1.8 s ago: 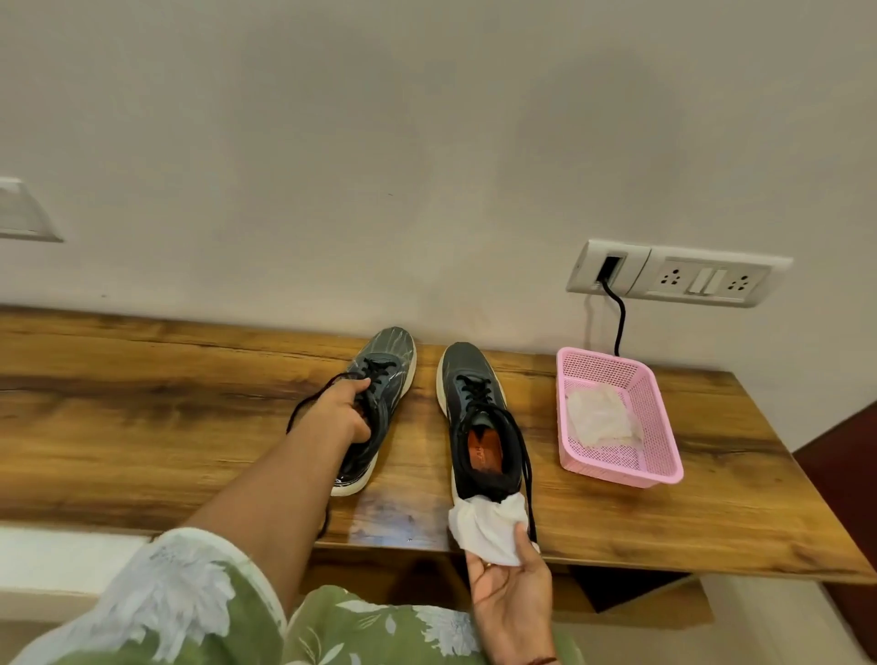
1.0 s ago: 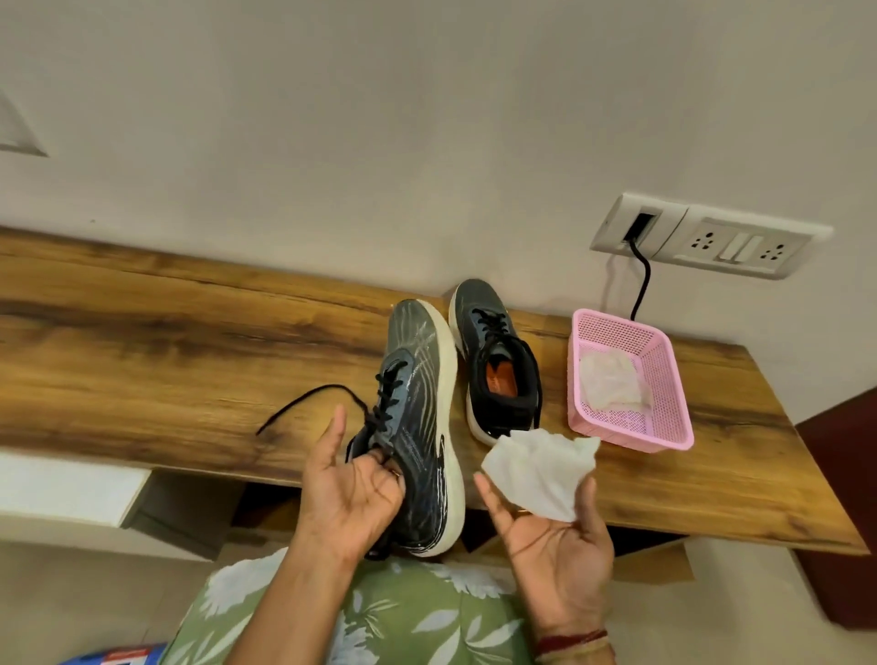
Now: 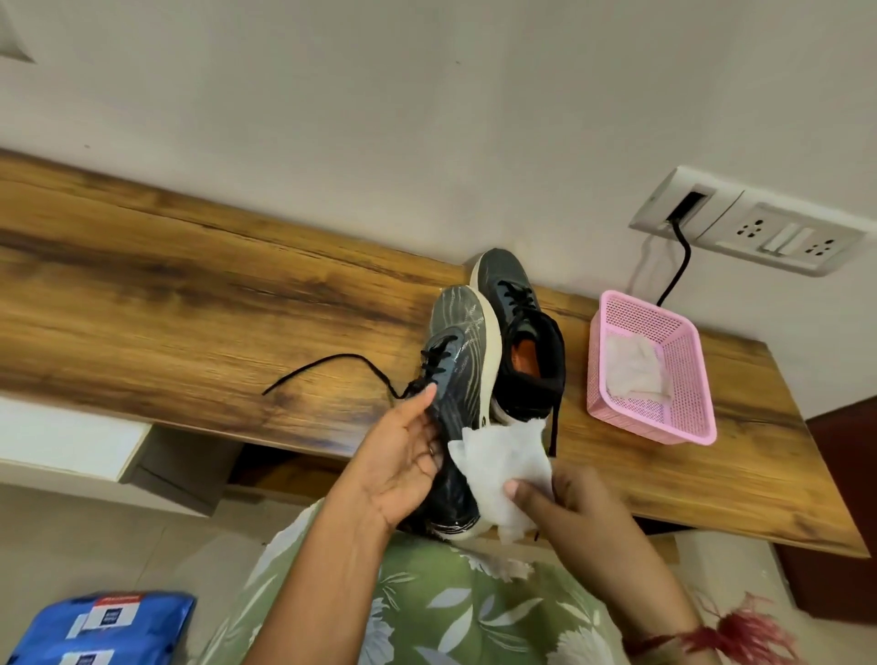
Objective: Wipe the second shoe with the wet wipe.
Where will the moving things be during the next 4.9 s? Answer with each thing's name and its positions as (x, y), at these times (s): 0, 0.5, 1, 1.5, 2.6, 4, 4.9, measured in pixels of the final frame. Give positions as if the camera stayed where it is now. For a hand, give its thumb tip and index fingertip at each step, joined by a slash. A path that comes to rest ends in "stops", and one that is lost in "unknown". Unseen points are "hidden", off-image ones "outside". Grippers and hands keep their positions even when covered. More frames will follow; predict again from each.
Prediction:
dark grey sneaker with white sole: (456, 398) (465, 407) (460, 389) (466, 389) (458, 416) (456, 405) (455, 412)
white wet wipe: (503, 469) (544, 376) (478, 403) (458, 420) (533, 452) (440, 460) (434, 503)
left hand: (440, 389)/(465, 397) (435, 375)/(476, 388) (425, 367)/(487, 392) (401, 357)/(480, 391) (392, 355)/(476, 389) (434, 399)/(450, 417) (432, 392)/(453, 400)
right hand: (502, 480)/(506, 506) (536, 397)/(533, 380) (473, 444)/(460, 401) (464, 457)/(451, 391) (548, 425)/(539, 393) (454, 513)/(402, 469) (461, 539)/(409, 509)

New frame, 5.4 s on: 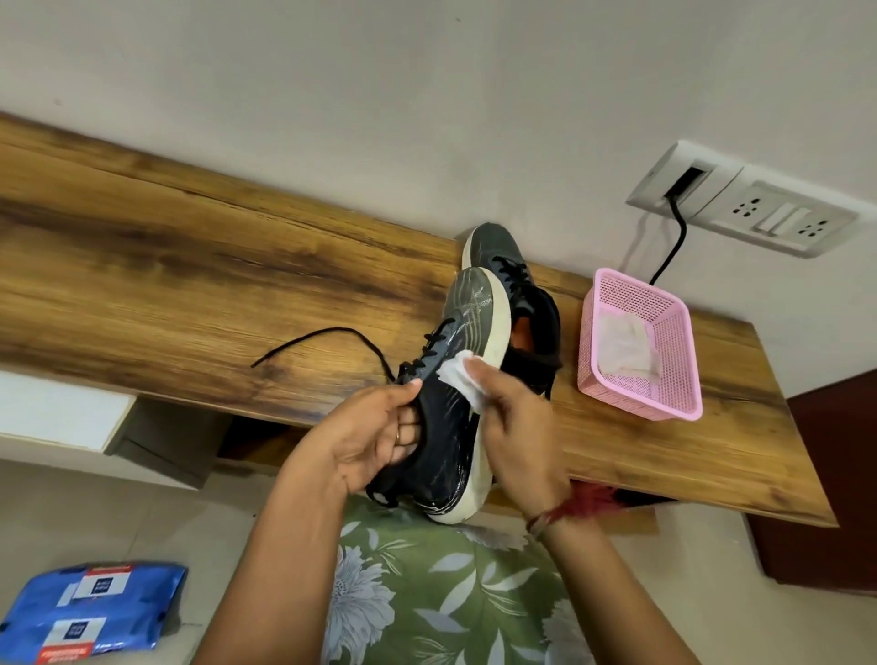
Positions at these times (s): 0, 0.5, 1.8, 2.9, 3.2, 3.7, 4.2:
dark grey sneaker with white sole: (449, 398) (447, 378) (451, 391) (450, 379) stops
white wet wipe: (463, 377) (450, 424) (537, 370) (471, 379) (460, 418) (472, 466) (500, 408)
left hand: (425, 386)/(433, 400) (414, 382)/(433, 395) (419, 384)/(441, 393) (422, 385)/(443, 390) (421, 386)/(435, 392) (427, 379)/(447, 381) (422, 376)/(438, 375)
right hand: (489, 398)/(464, 355) (470, 474)/(455, 398) (558, 351)/(543, 326) (495, 391)/(484, 360) (474, 465)/(455, 418) (476, 508)/(460, 475) (529, 440)/(510, 393)

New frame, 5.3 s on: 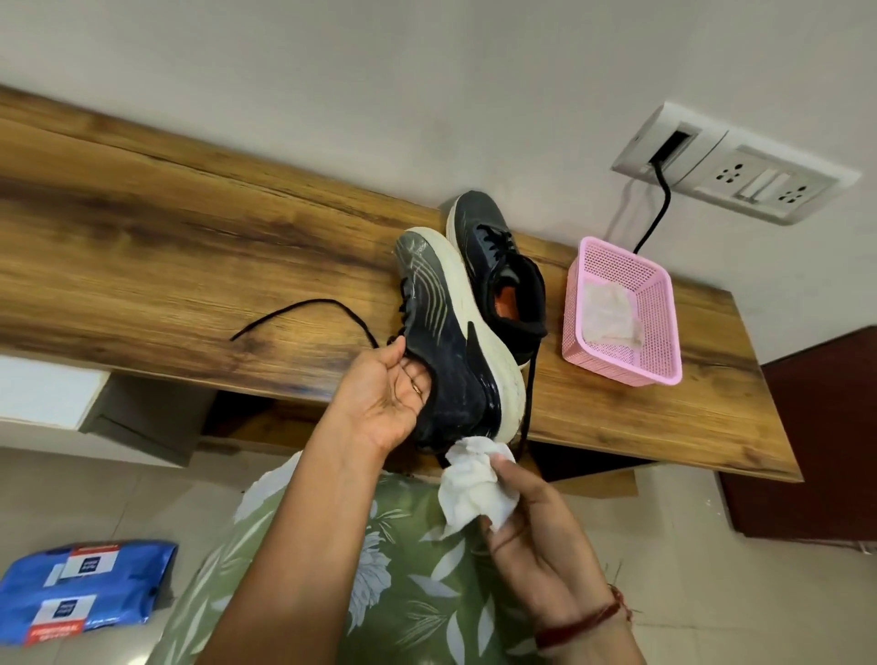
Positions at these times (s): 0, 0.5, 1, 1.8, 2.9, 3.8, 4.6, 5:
white wet wipe: (476, 483) (517, 439) (472, 484) (526, 448) (471, 380) (461, 399) (449, 436) (455, 444)
left hand: (413, 340)/(430, 337) (413, 340)/(441, 342) (461, 345)/(471, 347) (467, 374)/(434, 387) (436, 336)/(454, 343) (433, 342)/(453, 358) (433, 352)/(461, 368) (425, 344)/(452, 357)
right hand: (488, 461)/(460, 448) (554, 462)/(511, 410) (481, 454)/(466, 443) (571, 448)/(520, 403) (513, 424)/(487, 376) (481, 452)/(468, 388) (449, 479)/(432, 438) (447, 479)/(434, 433)

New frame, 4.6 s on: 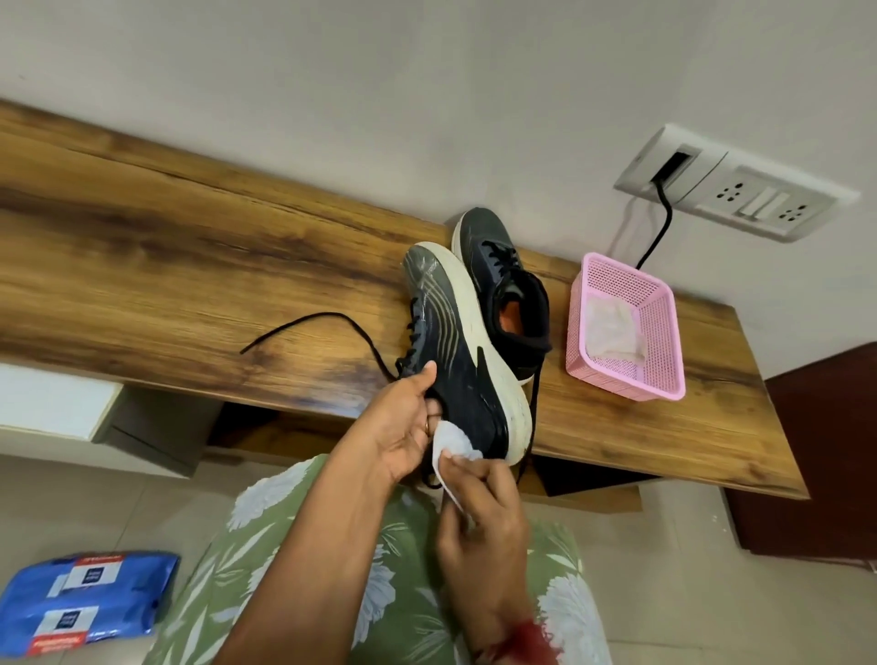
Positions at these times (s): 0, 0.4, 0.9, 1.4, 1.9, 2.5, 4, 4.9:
dark grey sneaker with white sole: (460, 354) (455, 354) (462, 358) (439, 357) (462, 359) (431, 353) (440, 380) (437, 380)
white wet wipe: (454, 450) (460, 457) (461, 463) (449, 382) (516, 347) (469, 372) (455, 314) (448, 373)
left hand: (439, 366)/(466, 382) (431, 358)/(458, 371) (440, 363)/(464, 372) (435, 357)/(459, 373) (454, 347)/(470, 352) (402, 321)/(447, 331) (437, 363)/(457, 357) (437, 342)/(462, 349)
right hand: (454, 492)/(437, 451) (452, 493)/(439, 447) (460, 502)/(443, 470) (469, 416)/(442, 382) (528, 341)/(516, 306) (474, 371)/(466, 346) (476, 344)/(454, 307) (463, 425)/(429, 375)

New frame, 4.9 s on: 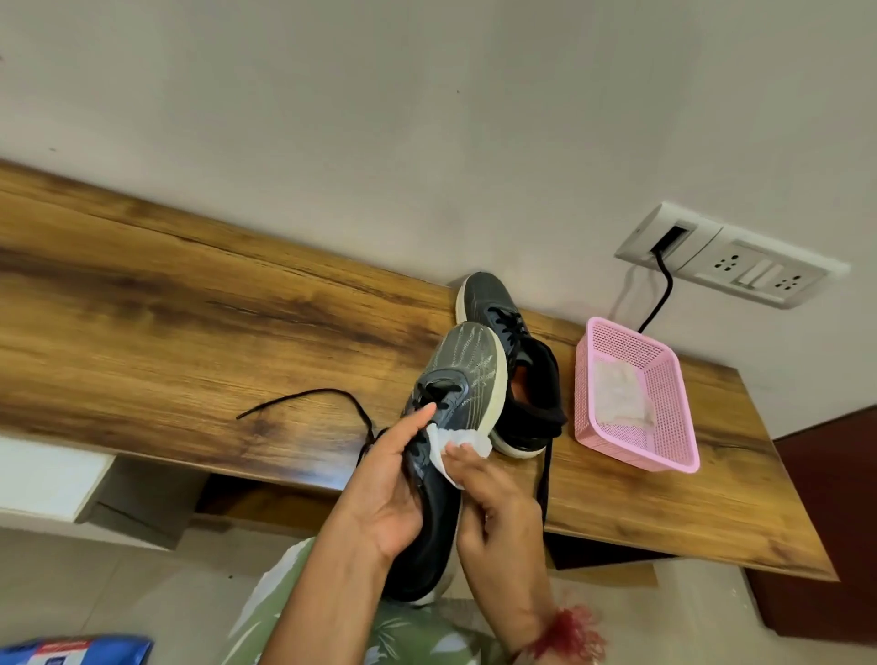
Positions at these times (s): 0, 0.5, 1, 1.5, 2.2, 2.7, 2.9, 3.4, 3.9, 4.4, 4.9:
dark grey sneaker with white sole: (445, 455) (457, 466) (450, 469) (440, 473) (438, 468) (408, 475) (408, 472) (407, 452) (397, 465) stops
white wet wipe: (456, 447) (490, 383) (482, 381) (465, 400) (479, 397) (480, 413) (465, 422) (452, 406) (490, 376) (455, 402) (407, 435)
left hand: (446, 416)/(471, 421) (459, 443)/(477, 441) (440, 419)/(464, 440) (432, 422)/(454, 444) (443, 457)/(444, 440) (413, 426)/(391, 416) (413, 422)/(391, 418) (385, 406)/(359, 386) (356, 351)/(397, 391) (334, 348)/(387, 396) (332, 346)/(386, 392)
right hand: (472, 505)/(437, 450) (499, 425)/(478, 381) (491, 423)/(481, 384) (468, 456)/(460, 412) (485, 424)/(471, 378) (495, 432)/(477, 388) (480, 442)/(461, 399) (466, 426)/(449, 387) (501, 393)/(494, 353) (492, 440)/(469, 395) (430, 468)/(405, 429)

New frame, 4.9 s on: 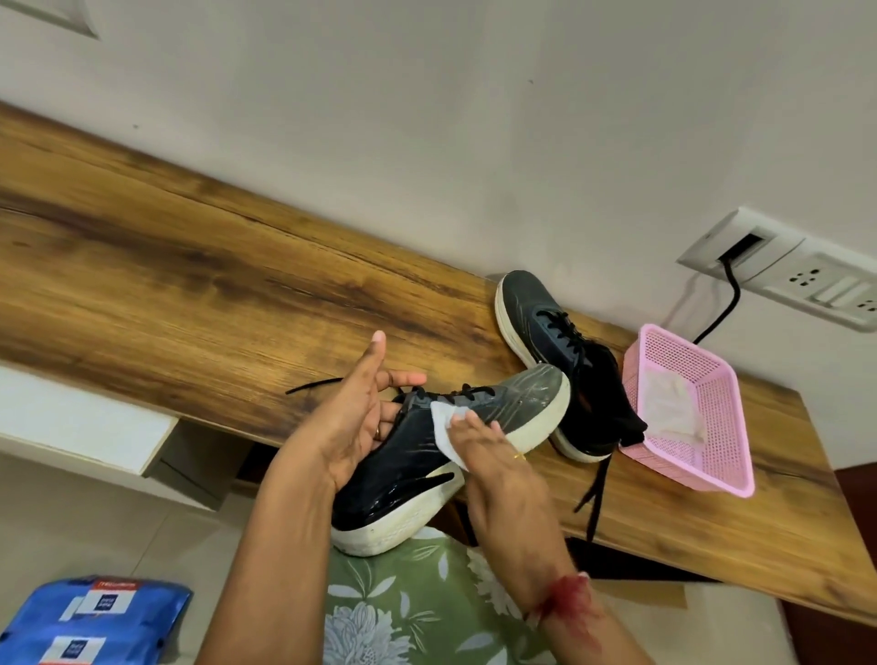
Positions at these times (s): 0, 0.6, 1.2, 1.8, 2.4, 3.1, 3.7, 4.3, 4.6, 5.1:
white wet wipe: (451, 429) (446, 432) (467, 427) (477, 426) (623, 402) (559, 392) (549, 398) (493, 455) (594, 412) (544, 393)
left hand: (386, 334)/(432, 384) (392, 334)/(441, 387) (396, 334)/(445, 389) (402, 337)/(449, 391) (404, 339)/(444, 387) (412, 346)/(446, 388) (422, 349)/(450, 392) (420, 346)/(447, 389) (420, 350)/(445, 389) (429, 353)/(451, 392)
right hand: (471, 463)/(450, 423) (466, 467)/(447, 421) (486, 456)/(466, 414) (497, 454)/(476, 417) (653, 383)/(640, 369) (566, 431)/(550, 394) (553, 445)/(538, 406) (487, 515)/(468, 458) (594, 428)/(623, 386) (545, 439)/(533, 403)

